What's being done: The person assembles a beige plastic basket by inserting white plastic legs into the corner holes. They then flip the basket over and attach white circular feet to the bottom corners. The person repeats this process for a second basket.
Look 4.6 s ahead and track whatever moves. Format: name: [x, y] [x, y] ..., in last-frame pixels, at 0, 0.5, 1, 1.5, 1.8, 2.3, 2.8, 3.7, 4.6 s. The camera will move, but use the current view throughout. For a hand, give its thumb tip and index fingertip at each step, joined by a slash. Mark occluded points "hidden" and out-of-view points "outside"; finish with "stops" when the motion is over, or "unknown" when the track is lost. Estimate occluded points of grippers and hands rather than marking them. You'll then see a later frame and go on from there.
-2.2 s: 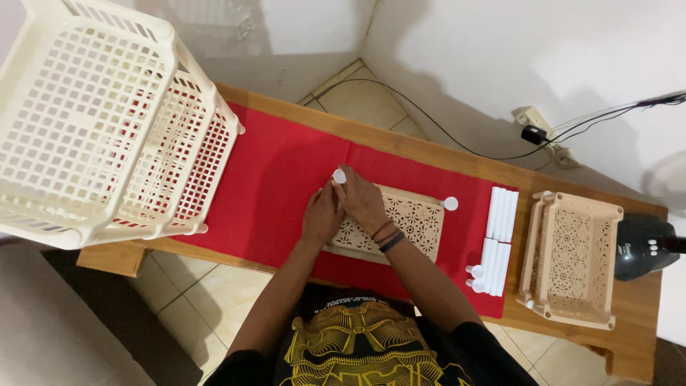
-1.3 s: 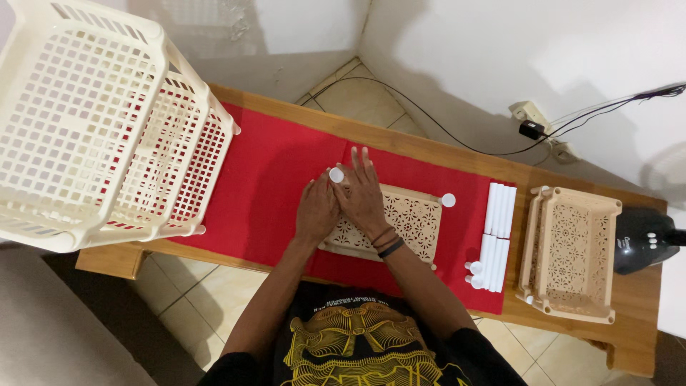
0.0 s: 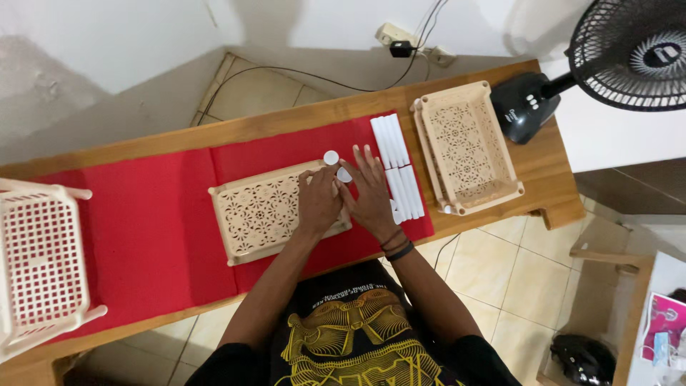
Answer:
white round plastic foot: [344, 174] [384, 174] [383, 183] stops
left hand: [339, 182]/[340, 164] [376, 182]/[379, 166] [376, 191]/[379, 173] [372, 198]/[376, 182] [369, 197]/[373, 183] [371, 199]/[377, 180] [373, 198]/[376, 176] stops
right hand: [339, 186]/[342, 160] [378, 182]/[383, 160] [379, 193]/[384, 170] [378, 201]/[384, 180] [379, 199]/[385, 177] [379, 199]/[385, 176] [380, 208]/[387, 178] stops

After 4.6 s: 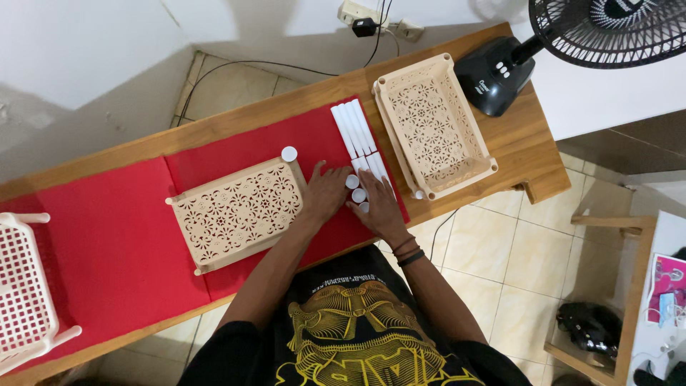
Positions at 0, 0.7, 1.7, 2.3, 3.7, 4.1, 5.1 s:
beige perforated plastic basket: [238, 214] [238, 214] [238, 214] [238, 214] [226, 229] [225, 229] [233, 225]
white round plastic foot: [288, 153] [288, 153] [288, 153] [288, 153] [282, 169] stops
left hand: [346, 188]/[348, 169] [347, 182]/[332, 152] [279, 199]/[250, 175] [290, 175]/[274, 151] [290, 188]/[274, 165] [290, 188]/[275, 166] [288, 180]/[278, 163]
right hand: [349, 204]/[361, 170] [354, 187]/[373, 155] [280, 202]/[286, 164] [289, 174]/[290, 145] [279, 173]/[275, 160] [279, 174]/[277, 164] [278, 175]/[275, 158]

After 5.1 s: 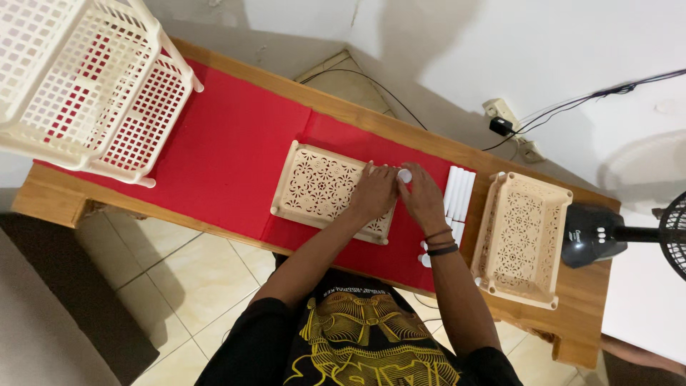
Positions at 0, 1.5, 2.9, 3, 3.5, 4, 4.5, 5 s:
white round plastic foot: [404, 176] [456, 210] [433, 215] stops
left hand: [396, 187]/[394, 169] [444, 215]/[452, 202] [422, 237]/[431, 202] [422, 237]/[431, 201] [423, 235]/[432, 201] [425, 227]/[436, 196] [443, 207]/[445, 178] [391, 183]/[384, 151]
right hand: [398, 179]/[405, 165] [452, 214]/[468, 203] [430, 217]/[441, 205] [430, 217]/[440, 206] [431, 216]/[444, 203] [435, 215]/[446, 200] [452, 211]/[475, 194] [405, 194]/[426, 170]

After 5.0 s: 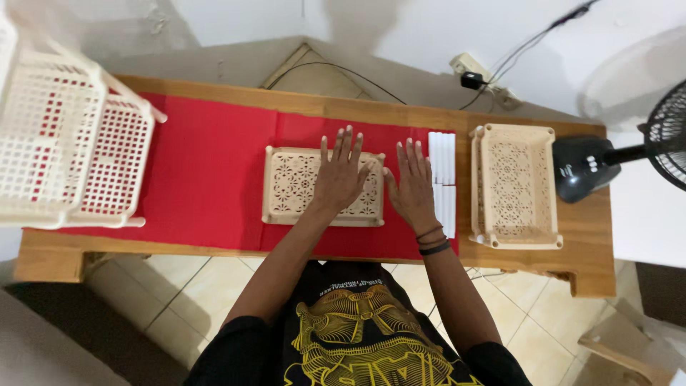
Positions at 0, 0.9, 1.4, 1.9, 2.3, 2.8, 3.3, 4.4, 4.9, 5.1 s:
beige perforated plastic basket: [324, 187] [320, 186] [324, 181] [310, 183] [257, 186] [208, 203] [200, 204] [190, 201] [205, 190] [211, 190]
left hand: [370, 164]/[357, 135] [308, 176]/[288, 151] [303, 176]/[275, 150] [289, 183]/[249, 161] [226, 184]/[184, 177] [173, 207]/[133, 213] [151, 219]/[117, 225] [106, 248]/[111, 230] [140, 244]/[139, 235] [157, 248]/[136, 232]
right hand: [386, 171]/[402, 144] [342, 181]/[359, 154] [345, 179]/[370, 153] [332, 180]/[358, 153] [283, 177]/[298, 144] [232, 185]/[240, 151] [235, 171]/[254, 145] [262, 149]/[259, 147] [283, 157]/[279, 147] [288, 163]/[277, 154]

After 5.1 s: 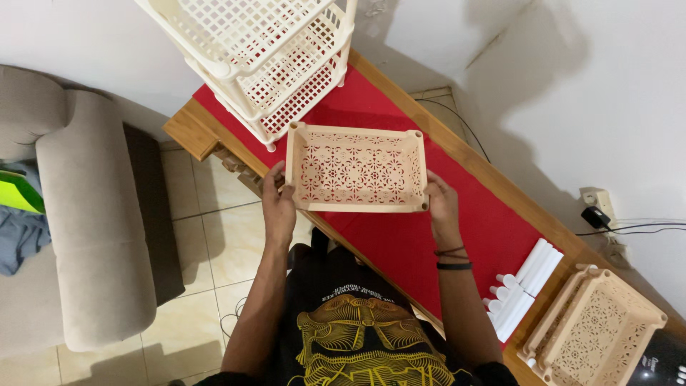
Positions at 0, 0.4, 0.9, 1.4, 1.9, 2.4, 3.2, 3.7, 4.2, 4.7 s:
beige perforated plastic basket: [357, 168] [373, 170] [450, 195] [485, 227] [501, 224] [500, 226] [497, 228] [486, 223] [518, 220] [499, 207]
left hand: [290, 186]/[284, 163] [306, 177]/[304, 154] [389, 175]/[395, 155] [437, 188]/[441, 175] [443, 179]/[445, 182] [435, 165]/[435, 180] [431, 175]/[434, 186] [426, 187]/[422, 190] [478, 180]/[469, 182] [477, 184]/[458, 172]
right hand: [428, 187]/[420, 173] [443, 193]/[436, 183] [506, 245]/[499, 232] [538, 277]/[527, 272] [556, 288]/[533, 279] [577, 296]/[538, 273] [558, 291]/[554, 271] [536, 281]/[534, 262] [547, 286]/[558, 262] [474, 291]/[468, 267]

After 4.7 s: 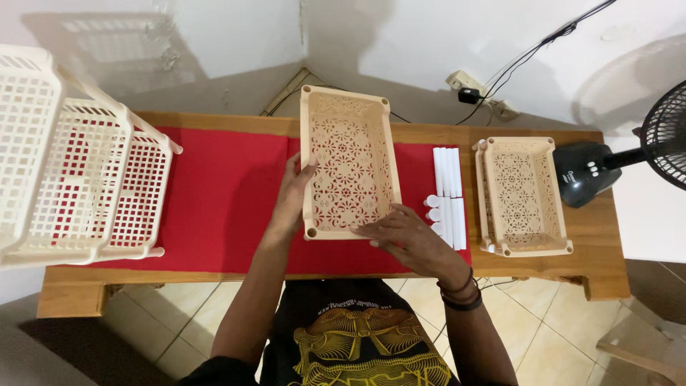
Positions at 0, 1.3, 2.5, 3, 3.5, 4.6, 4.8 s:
beige perforated plastic basket: [347, 164] [360, 169] [339, 213] [352, 215] [391, 195] [526, 193] [550, 194]
left hand: [313, 160]/[307, 154] [329, 172]/[322, 150] [329, 215]/[321, 191] [318, 227]/[317, 203] [367, 201]/[355, 181] [513, 202]/[494, 181] [538, 208]/[519, 186]
right hand: [373, 247]/[357, 230] [396, 194]/[409, 158] [387, 233]/[392, 208] [376, 238]/[386, 209] [416, 215]/[428, 189] [551, 205]/[566, 181] [577, 206]/[589, 184]

